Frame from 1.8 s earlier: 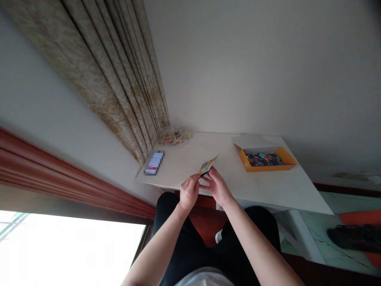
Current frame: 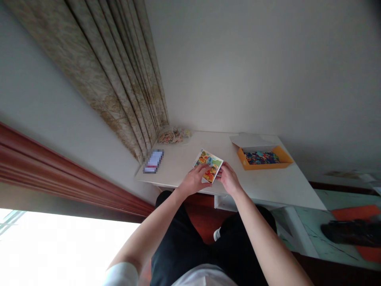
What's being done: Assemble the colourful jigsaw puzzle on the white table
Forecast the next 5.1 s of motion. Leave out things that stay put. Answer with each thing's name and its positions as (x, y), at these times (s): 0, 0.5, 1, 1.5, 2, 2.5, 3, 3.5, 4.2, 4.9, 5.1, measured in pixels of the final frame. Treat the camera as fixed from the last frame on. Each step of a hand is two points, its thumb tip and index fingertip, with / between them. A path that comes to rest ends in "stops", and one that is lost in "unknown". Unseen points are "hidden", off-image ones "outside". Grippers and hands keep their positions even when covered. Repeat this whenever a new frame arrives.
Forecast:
left hand: (211, 185)/(212, 169) (214, 172)/(214, 164) (216, 170)/(214, 162) (220, 171)/(217, 156) (216, 167)/(216, 161) (213, 166)/(216, 161) (207, 166)/(212, 160) (209, 168)/(211, 164) (221, 181)/(225, 182) (214, 169)/(203, 157) (210, 172)/(199, 160)
right hand: (218, 165)/(219, 165) (214, 165)/(209, 161) (214, 167)/(210, 163) (218, 168)/(211, 165) (216, 168)/(208, 167) (214, 170)/(208, 162) (208, 169)/(206, 159) (210, 172)/(208, 161) (221, 169)/(218, 162) (219, 173)/(215, 167) (217, 178)/(212, 171)

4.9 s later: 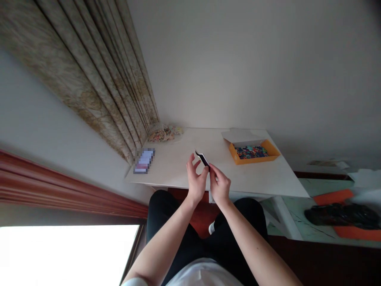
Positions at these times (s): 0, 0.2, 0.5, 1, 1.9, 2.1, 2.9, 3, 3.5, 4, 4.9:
colourful folded picture leaflet: (202, 160) (201, 161) (203, 162) (201, 165) (202, 156) (203, 155) (189, 161) (187, 163) (174, 165) (170, 163) (167, 162)
left hand: (206, 166)/(194, 155) (202, 170)/(191, 158) (194, 168)/(187, 161) (197, 168)/(197, 167) (180, 157)/(181, 154) (182, 162)/(178, 158) (185, 161)/(188, 159) (182, 163)/(181, 161) (176, 166)/(174, 158) (177, 165)/(174, 157) (235, 145)/(233, 145)
right hand: (211, 170)/(207, 165) (209, 175)/(204, 168) (207, 179)/(201, 173) (209, 180)/(203, 174) (221, 168)/(219, 165) (220, 166)/(219, 163) (200, 166)/(200, 165) (198, 164)/(199, 164) (184, 162)/(183, 158) (182, 170)/(181, 164) (268, 148)/(265, 148)

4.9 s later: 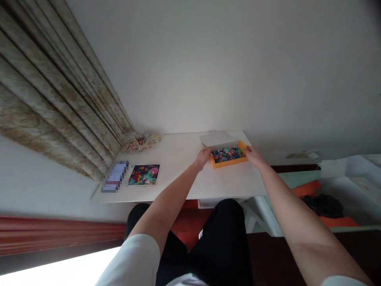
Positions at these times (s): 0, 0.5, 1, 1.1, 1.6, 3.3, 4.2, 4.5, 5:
orange puzzle box: (228, 155) (211, 159) (193, 153) (191, 154) (192, 151) (189, 140) (229, 145) (226, 148) (226, 143)
pile of jigsaw pieces: (227, 155) (209, 159) (191, 154) (190, 155) (193, 151) hidden (185, 166) stops
left hand: (211, 149)/(210, 149) (191, 144)/(191, 146) (176, 143)/(175, 143) (175, 143)/(175, 144) (176, 141)/(178, 142) unknown
right hand: (243, 148)/(242, 149) (225, 147)/(223, 152) (210, 140)/(208, 145) (209, 141)/(207, 146) (206, 139)/(206, 144) (207, 149)/(204, 147) (246, 144)/(247, 144) (249, 151)/(244, 147) (229, 151)/(225, 144)

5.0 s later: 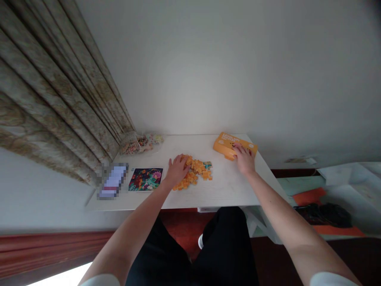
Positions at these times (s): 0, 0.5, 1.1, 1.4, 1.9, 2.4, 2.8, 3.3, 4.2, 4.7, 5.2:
orange puzzle box: (235, 147) (238, 140) stops
left hand: (188, 166)/(188, 158) (190, 169)/(187, 156) (189, 165)/(186, 157) (189, 165)/(188, 161) (181, 151)/(183, 143) (185, 168)/(189, 164) (181, 174)/(177, 167) (187, 187)/(183, 176) (184, 179)/(188, 178) (189, 186)/(188, 179) (184, 185)/(186, 178)
right hand: (235, 155)/(232, 148) (237, 147)/(234, 139) (197, 173)/(195, 163) (197, 169)/(200, 165) (198, 153)/(203, 161) (191, 160)/(191, 155) (197, 170)/(197, 161) (200, 181)/(195, 168) (202, 167)/(197, 165) (206, 169)/(202, 160) (192, 183)/(188, 171)

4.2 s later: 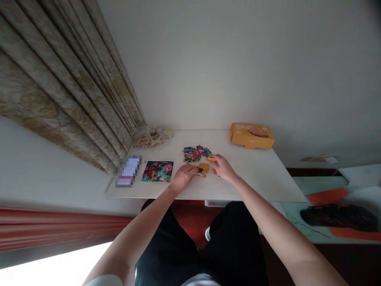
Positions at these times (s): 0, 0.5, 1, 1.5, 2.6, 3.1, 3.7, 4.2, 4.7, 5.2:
pile of jigsaw pieces: (199, 160) (199, 160) (200, 159) (200, 159) (200, 161) (200, 161) (200, 161) (201, 164) (201, 161) (198, 151)
left hand: (194, 173)/(198, 172) (199, 179)/(198, 172) (194, 178)/(196, 172) (196, 177)/(196, 169) (175, 175)/(179, 169) (183, 177)/(185, 169) (187, 170)/(187, 165) (208, 177)/(206, 178) (197, 175)/(193, 163) (194, 151)/(191, 143)
right hand: (212, 161)/(207, 159) (215, 164)/(212, 154) (202, 177)/(197, 164) (203, 183)/(199, 170) (217, 175)/(220, 166) (222, 181)/(217, 176) (222, 178)/(221, 175) (207, 178)/(206, 175) (209, 174)/(213, 163) (210, 154)/(211, 148)

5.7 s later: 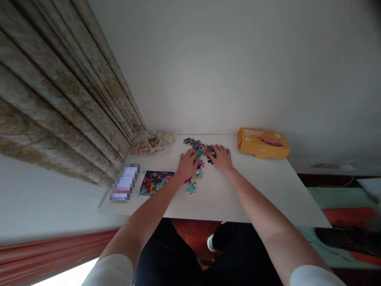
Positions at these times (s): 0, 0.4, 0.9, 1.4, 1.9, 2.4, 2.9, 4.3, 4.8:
dark jigsaw piece with orange flower: hidden hidden hidden hidden (188, 146) (196, 175) (197, 181) (199, 179) (201, 179)
blue jigsaw piece: hidden hidden hidden hidden hidden (200, 140) (206, 141) (212, 182) (206, 187)
left hand: (200, 162)/(200, 153) (204, 164)/(200, 153) (194, 144)/(190, 139) (191, 143)/(189, 137) (188, 148)/(186, 144) (194, 176)/(198, 170) (195, 180)/(199, 178) (193, 184)/(201, 178) (191, 186)/(201, 180)
right hand: (208, 153)/(210, 146) (208, 153)/(211, 146) (202, 158)/(201, 150) (206, 146)/(205, 143) (195, 141)/(201, 137) (198, 142)/(199, 140) (206, 143)/(207, 141) (213, 183)/(218, 180) (207, 190)/(206, 183)

